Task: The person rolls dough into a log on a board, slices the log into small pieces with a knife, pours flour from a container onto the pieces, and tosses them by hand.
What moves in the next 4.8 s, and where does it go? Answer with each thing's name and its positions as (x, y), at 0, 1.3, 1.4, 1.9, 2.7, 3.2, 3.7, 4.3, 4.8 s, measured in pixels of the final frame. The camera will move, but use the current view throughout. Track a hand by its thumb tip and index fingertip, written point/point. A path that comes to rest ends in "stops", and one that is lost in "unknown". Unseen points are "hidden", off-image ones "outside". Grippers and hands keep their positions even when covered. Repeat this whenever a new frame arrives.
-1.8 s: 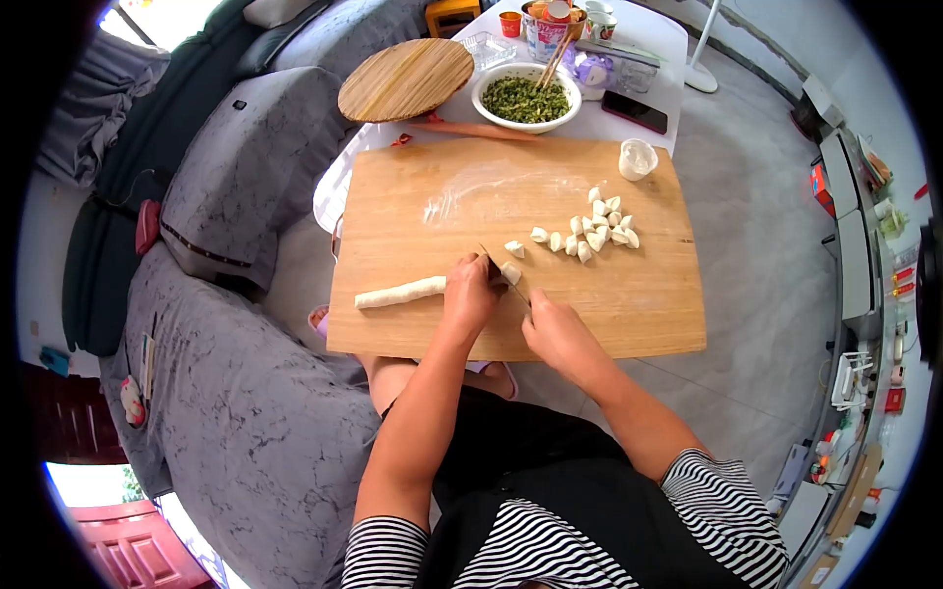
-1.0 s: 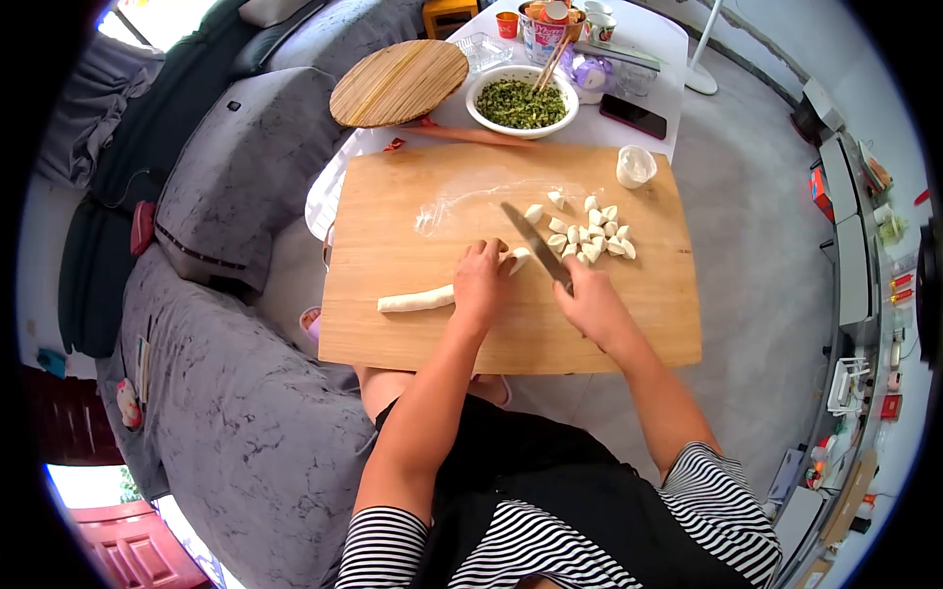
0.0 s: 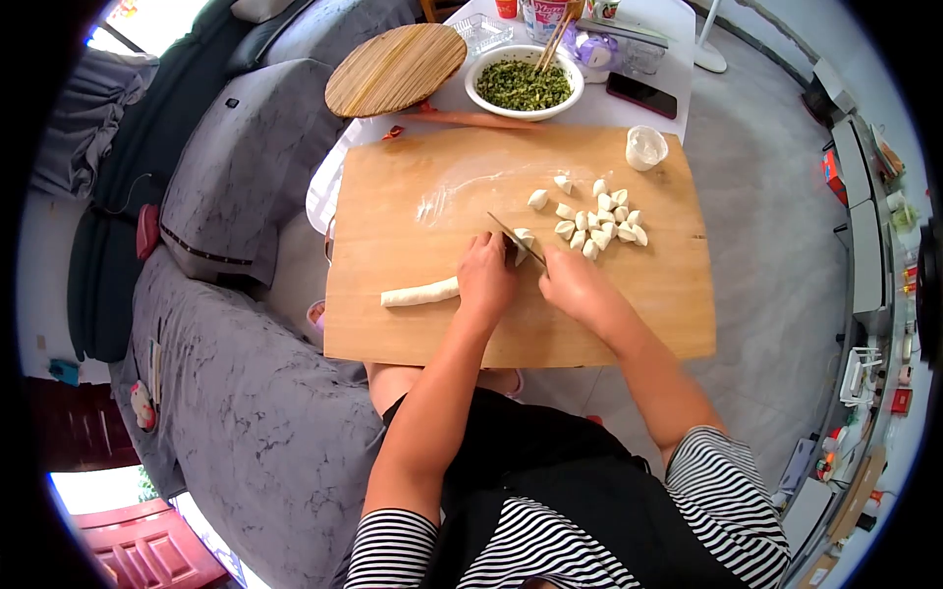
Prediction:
cleaver knife with dark handle: (525, 247) (527, 245) (521, 257) (507, 273) (518, 270) (498, 278) (492, 276) (490, 260) (483, 284)
white dough log: (451, 286) (438, 293) (436, 293) (437, 292) (433, 283) (417, 291) (418, 292) (415, 298) (417, 300)
left hand: (509, 253)/(505, 247) (498, 271)/(486, 259) (491, 269)/(481, 258) (486, 276)/(472, 260) (410, 306)/(388, 290) (479, 272)/(470, 257) (476, 275)/(468, 259) (468, 283)/(458, 267) (473, 286)/(463, 270)
right hand: (550, 273)/(553, 264) (539, 272)/(544, 262) (541, 293)/(545, 282) (531, 304)/(537, 295) (534, 301)/(542, 294) (517, 309)/(525, 304) (512, 311)/(518, 304) (509, 290)/(516, 282) (506, 317)/(512, 311)

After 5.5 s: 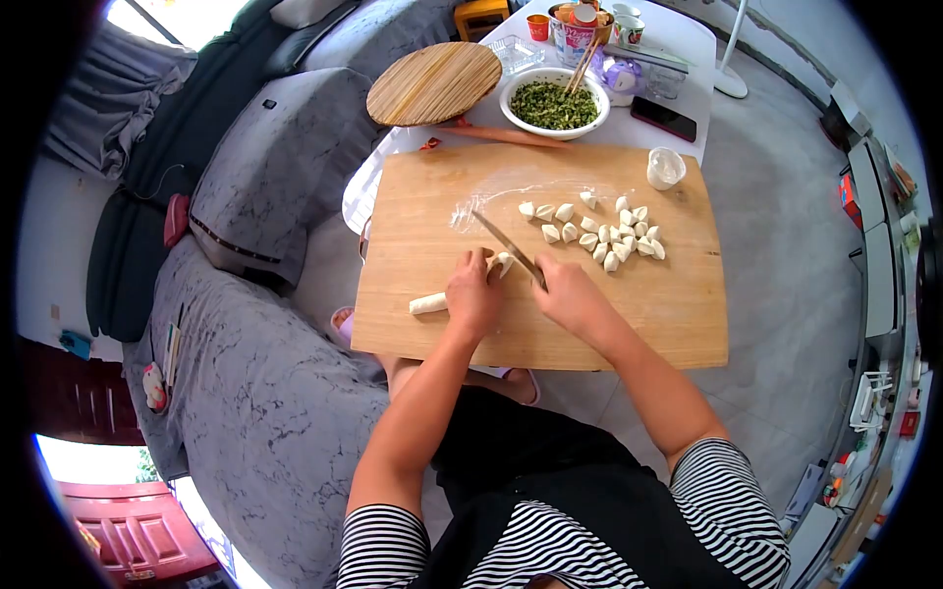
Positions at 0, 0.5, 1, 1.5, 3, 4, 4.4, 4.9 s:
cleaver knife with dark handle: (516, 253) (512, 271) (501, 257) (502, 286) (485, 244) (487, 279) (470, 257) (466, 278)
left hand: (499, 266)/(490, 259) (494, 267)/(486, 260) (485, 278)/(479, 275) (494, 288)/(487, 274) (480, 294)/(466, 281) (485, 282)/(475, 268) (471, 282)/(459, 273) (452, 278)/(444, 272)
right hand: (536, 280)/(543, 273) (535, 298)/(541, 293) (522, 289)/(527, 279) (523, 313)/(529, 304) (503, 269)/(509, 258) (511, 311)/(516, 304) (493, 280)/(493, 273) (494, 305)/(500, 291)

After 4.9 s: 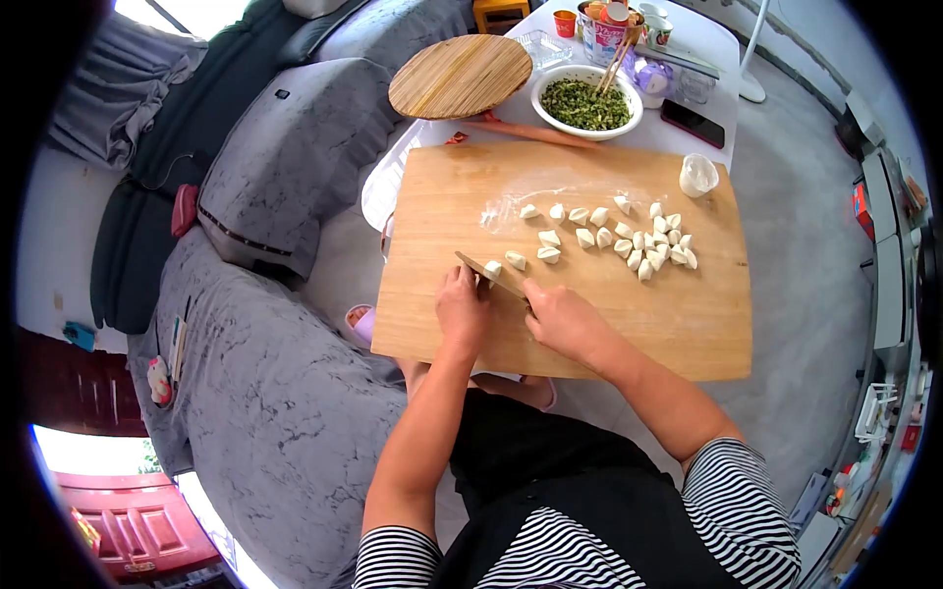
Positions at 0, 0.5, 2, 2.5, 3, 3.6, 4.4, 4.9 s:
cleaver knife with dark handle: (501, 283) (490, 273) (480, 298) (474, 298) (496, 245) (506, 302) (478, 282) (482, 302)
white dough log: (476, 290) (478, 285) (458, 299) (458, 300) (472, 297) (484, 294) (473, 298) (464, 298)
left hand: (483, 281)/(474, 274) (481, 280)/(476, 274) (465, 297)/(453, 290) (463, 296)/(454, 287) (475, 302)/(459, 301) (493, 303)/(481, 289) (481, 299)/(466, 289) (470, 298)/(456, 295)
right hand: (530, 312)/(536, 297) (517, 291)/(518, 281) (510, 328)/(517, 315) (503, 325)/(510, 313) (515, 272)/(519, 258) (533, 331)/(539, 320) (504, 302)/(505, 291) (515, 327)/(518, 315)

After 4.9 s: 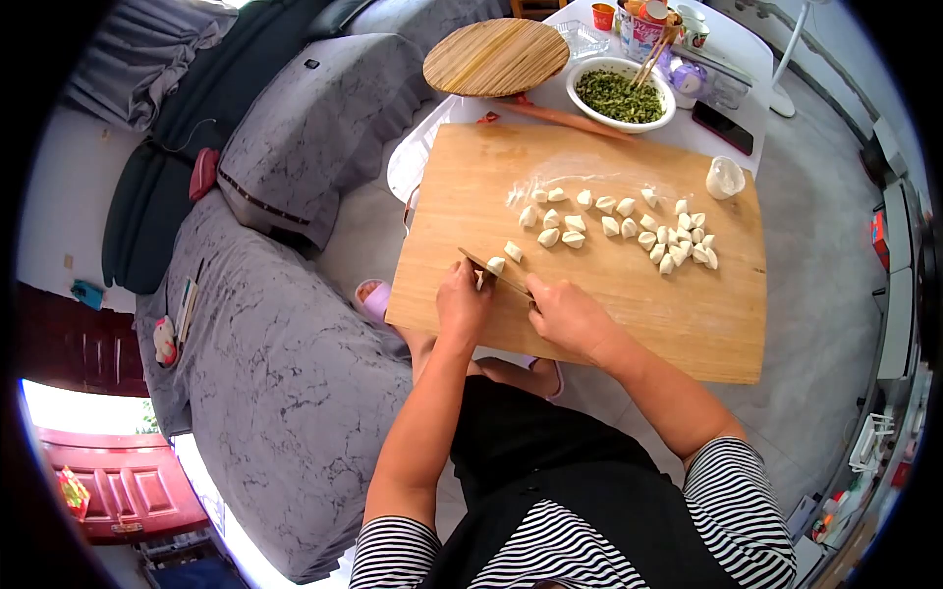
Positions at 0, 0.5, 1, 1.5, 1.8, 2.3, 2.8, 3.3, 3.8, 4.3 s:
cleaver knife with dark handle: (504, 278) (496, 262) (512, 303) (515, 300) (515, 301) (516, 303) (512, 298) (549, 260) (671, 257) (587, 192)
white dough log: (485, 275) (490, 283) (501, 287) (503, 288) (502, 288) (504, 290) (505, 286) (498, 292) hidden hidden
pile of small dough pieces: (626, 227) (626, 227) (626, 227) (626, 227) (626, 227) (626, 227) (626, 227) (626, 227) (626, 227) (597, 240)
left hand: (491, 275)/(476, 271) (489, 284)/(481, 271) (503, 291)/(490, 287) (503, 291)/(492, 290) (499, 288)/(493, 289) (494, 284)/(493, 283) (501, 290)/(495, 281) (473, 281)/(477, 281) (498, 253)/(498, 249) (579, 247)/(576, 248)
right hand: (535, 307)/(539, 296) (519, 283)/(519, 269) (537, 334)/(543, 325) (541, 333)/(546, 324) (542, 333)/(546, 325) (543, 332)/(548, 324) (544, 331)/(549, 323) (566, 289)/(566, 276) (671, 290)/(669, 286) (618, 232)/(617, 200)

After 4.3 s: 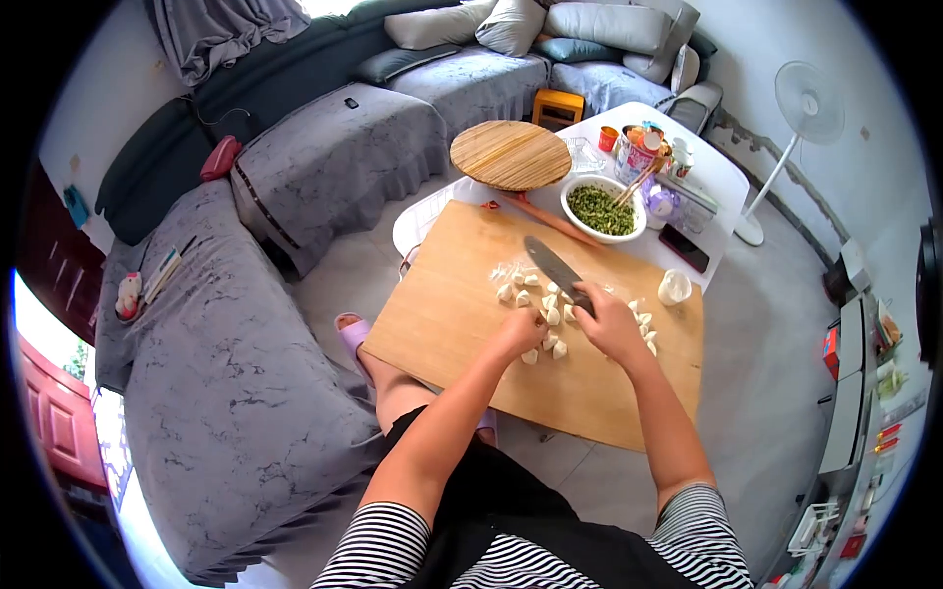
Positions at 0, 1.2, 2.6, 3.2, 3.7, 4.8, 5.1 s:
cleaver knife with dark handle: (560, 274) (466, 227) stops
small plastic flour cup: (675, 287) (675, 287) (638, 284) (577, 310) (616, 310) (627, 307) (641, 304)
pile of small dough pieces: (560, 312) (570, 302) (587, 311) (574, 317) (585, 318) stops
left hand: (542, 324)/(538, 325) (527, 289)/(515, 267) (558, 309)/(545, 284) (563, 334)/(545, 293) (567, 344)/(564, 304) (580, 348)/(572, 311) (576, 347)/(569, 311)
right hand: (577, 309)/(581, 286) (622, 306)/(630, 293) (628, 295)/(655, 269) (581, 328)/(578, 287) (613, 329)/(619, 290) (616, 329)/(631, 292) (628, 322)/(645, 293)

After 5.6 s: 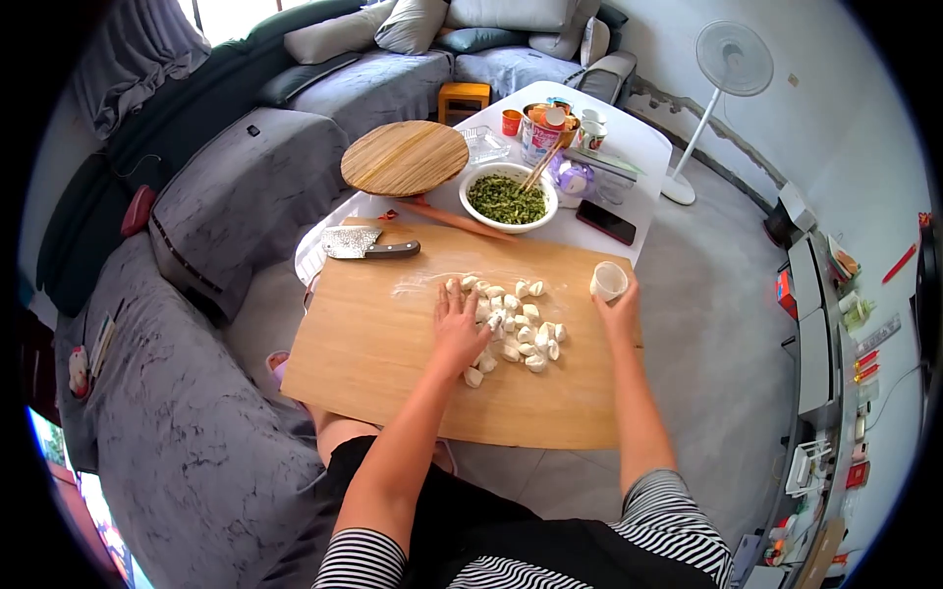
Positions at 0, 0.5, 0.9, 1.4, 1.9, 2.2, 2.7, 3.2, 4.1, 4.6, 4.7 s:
pile of small dough pieces: (507, 324) (488, 317) (490, 320) (491, 322) (487, 333) (489, 347) (484, 345) (491, 333) (487, 331) (494, 336) (491, 338)
left hand: (487, 322)/(470, 286) (465, 345)/(465, 312) (483, 356)/(480, 322) (501, 383)/(505, 353) (483, 361)/(476, 322) (452, 330)/(433, 300) (475, 344)/(463, 314) (459, 339)/(450, 312) (473, 359)/(480, 340) (483, 322)/(454, 285) (482, 324)/(458, 285)
right hand: (594, 295)/(623, 275) (476, 357)/(479, 323) (497, 327)/(501, 299) (515, 307)/(525, 278) (503, 318)/(501, 293) (449, 323)/(445, 305) (483, 355)/(488, 321) (474, 377)/(473, 344) (507, 364)/(500, 342) (493, 291)/(507, 270) (476, 297)/(491, 278)

